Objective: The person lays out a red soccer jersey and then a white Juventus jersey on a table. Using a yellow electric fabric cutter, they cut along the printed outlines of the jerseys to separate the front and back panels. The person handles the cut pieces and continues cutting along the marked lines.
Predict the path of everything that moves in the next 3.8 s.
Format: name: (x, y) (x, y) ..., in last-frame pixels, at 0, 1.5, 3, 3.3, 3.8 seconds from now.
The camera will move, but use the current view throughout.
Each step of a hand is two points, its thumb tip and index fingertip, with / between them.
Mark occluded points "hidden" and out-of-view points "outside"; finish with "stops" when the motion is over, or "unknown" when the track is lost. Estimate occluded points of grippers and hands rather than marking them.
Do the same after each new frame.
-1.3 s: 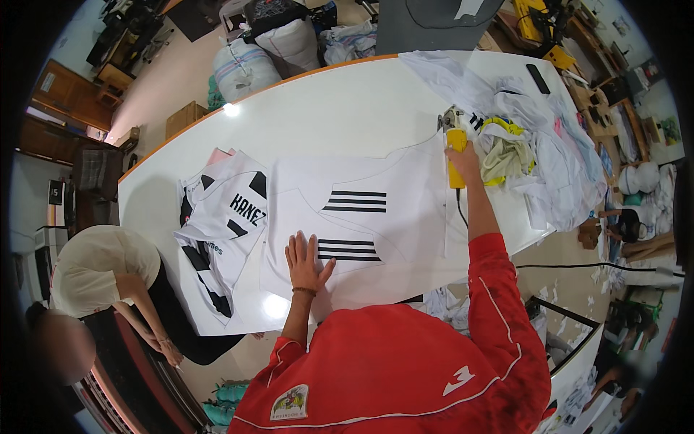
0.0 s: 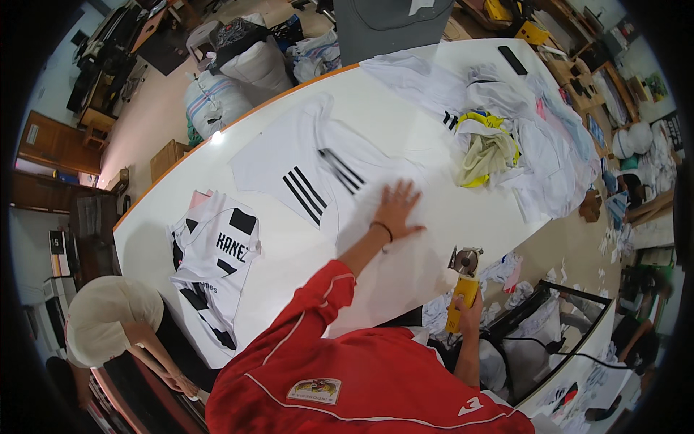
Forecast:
yellow electric fabric cutter: (464, 289) (457, 303) (458, 281) (457, 273) (456, 257)
white fabric panel with black stripes: (331, 190) (353, 220) (347, 218) stops
left hand: (424, 224)/(418, 191) (352, 278)/(343, 248) (348, 313)/(345, 298) stops
right hand: (456, 298)/(465, 288) (446, 316)/(464, 301) (456, 300)/(471, 277) (453, 294)/(468, 272) (451, 275)/(466, 258)

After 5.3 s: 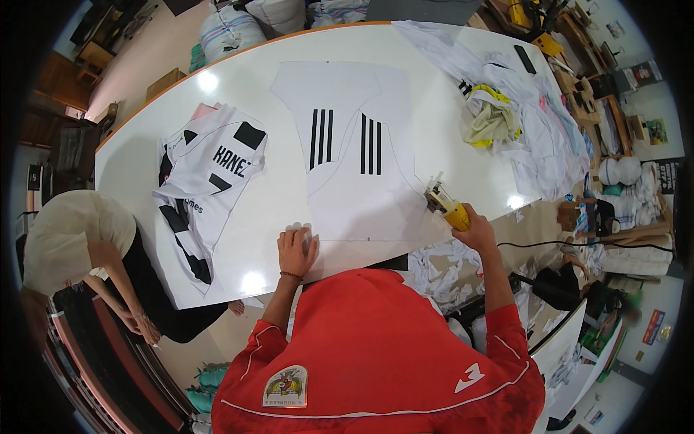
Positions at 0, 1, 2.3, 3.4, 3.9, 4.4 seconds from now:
yellow electric fabric cutter: (449, 208) (421, 177) (405, 108) (398, 77) (411, 83) (450, 209)
left hand: (315, 239)/(307, 229) (316, 239)/(309, 230) (319, 239)/(311, 231) (320, 242)/(313, 232) (310, 239)/(303, 227) (327, 155)/(315, 136)
right hand: (454, 231)/(462, 206) (422, 200)/(434, 179) (401, 126)/(418, 116) (393, 92)/(410, 84) (401, 94)/(414, 92) (445, 221)/(451, 210)

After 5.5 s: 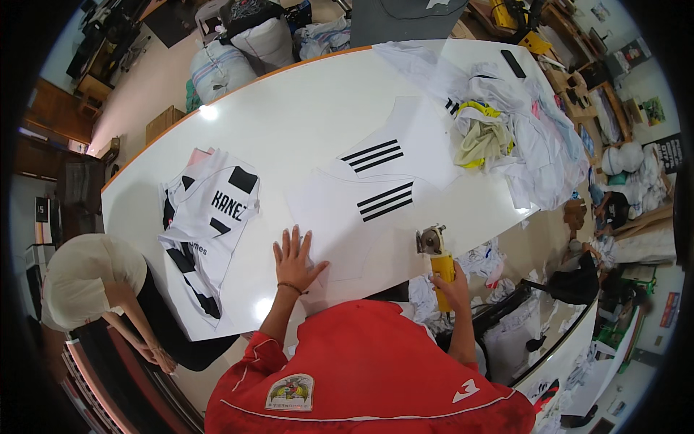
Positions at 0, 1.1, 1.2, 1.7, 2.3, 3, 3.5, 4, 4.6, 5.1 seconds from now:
yellow electric fabric cutter: (439, 263) (451, 233) (447, 233) (449, 267) (435, 252) (434, 234) (428, 220) (415, 206) (397, 193) (375, 187)
white fabric panel with black stripes: (363, 195) (345, 198) (344, 197) (343, 202) (342, 213) stops
left hand: (326, 265)/(307, 233) (291, 254)/(269, 212) (290, 248)/(265, 208) (290, 277)/(273, 229) (291, 276)/(264, 258) stops
right hand: (433, 279)/(443, 265) (441, 248)/(450, 242) (439, 248)/(448, 242) (442, 285)/(453, 270) (433, 273)/(450, 249) (439, 255)/(446, 230) (435, 241)/(439, 212) (428, 226)/(426, 197) (415, 210)/(407, 180) (396, 201)/(384, 172)

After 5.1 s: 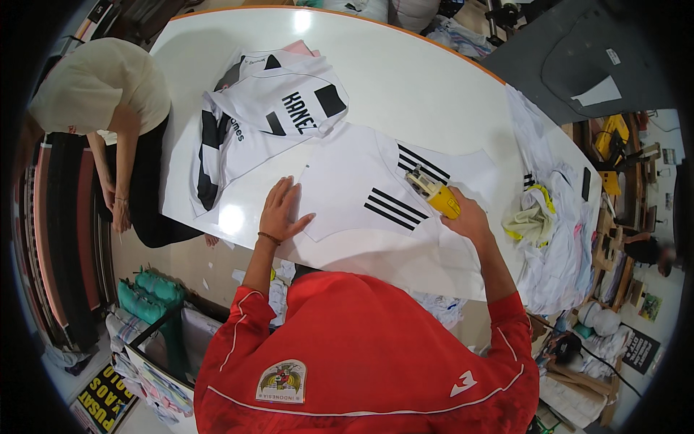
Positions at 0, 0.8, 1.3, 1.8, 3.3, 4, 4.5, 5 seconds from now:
yellow electric fabric cutter: (435, 194) (426, 183) (431, 190) (433, 196) (412, 199) (420, 172) (420, 152) (486, 201)
white fabric panel with black stripes: (371, 192) (371, 192) (371, 192) (371, 186) (361, 188) (355, 182) (351, 181) (359, 189)
left hand: (310, 215)/(298, 186) (312, 216)/(299, 185) (312, 220)/(301, 186) (404, 243)/(409, 231) (346, 208)/(346, 196) (345, 207)/(344, 195) (349, 205)/(348, 191) (395, 211)/(397, 191)
right hand: (444, 219)/(450, 188) (435, 207)/(440, 174) (440, 216)/(445, 183) (440, 224)/(447, 192) (401, 215)/(422, 207) (415, 194)/(432, 179) (421, 173)/(434, 153) (475, 209)/(485, 200)

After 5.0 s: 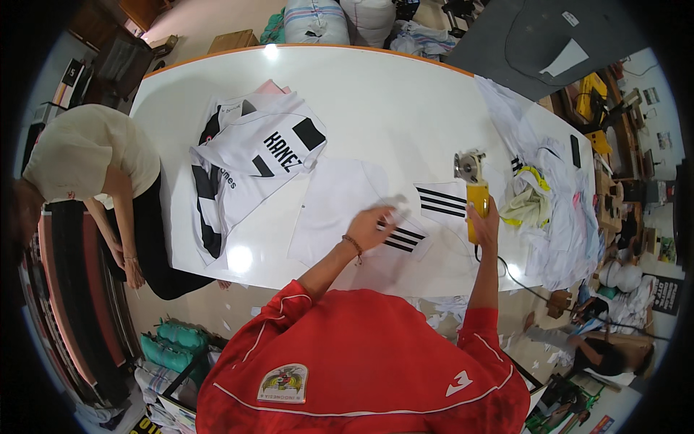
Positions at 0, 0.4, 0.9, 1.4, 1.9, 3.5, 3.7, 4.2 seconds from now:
yellow electric fabric cutter: (476, 195) (462, 254) (441, 284) (416, 274) (425, 265) (417, 272) (417, 271) (414, 260)
white fabric panel with black stripes: (352, 212) (358, 194) (350, 203) (339, 217) (346, 234) (345, 243) stops
left hand: (389, 226)/(388, 207) (382, 184)/(377, 152) (365, 198)/(351, 169) (335, 232)/(323, 201) (341, 250)/(326, 214) (314, 260)/(306, 231) stops
right hand: (467, 206)/(475, 194) (454, 268)/(461, 258) (433, 301)/(442, 289) (410, 293)/(423, 279) (418, 282)/(431, 269) (412, 292)/(430, 276) (410, 289)/(429, 274) (407, 278)/(426, 264)

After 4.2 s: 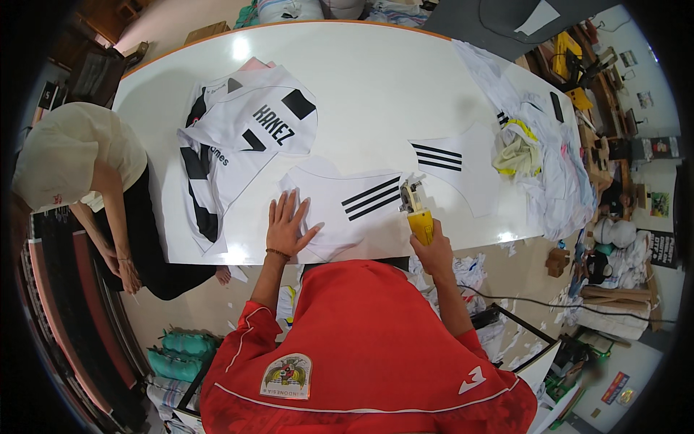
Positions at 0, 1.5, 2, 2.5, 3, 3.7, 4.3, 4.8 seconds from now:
yellow electric fabric cutter: (418, 217) (440, 232) (457, 269) (442, 265) (440, 261) (443, 249) (436, 235) (424, 216)
white fabric panel with black stripes: (345, 208) (342, 205) (386, 193) (363, 185) (355, 187) stops
left hand: (317, 227)/(307, 199) (366, 203)/(357, 181) (401, 187)/(395, 156) (332, 183)/(323, 147) (312, 211)/(299, 176) (314, 215)/(297, 183) stops
right hand: (413, 236)/(430, 221) (432, 243)/(443, 241) (446, 277)/(453, 275) (437, 284)/(455, 268) (438, 278)/(454, 258) (441, 267)/(457, 245) (436, 254)/(449, 232) (424, 234)/(438, 214)

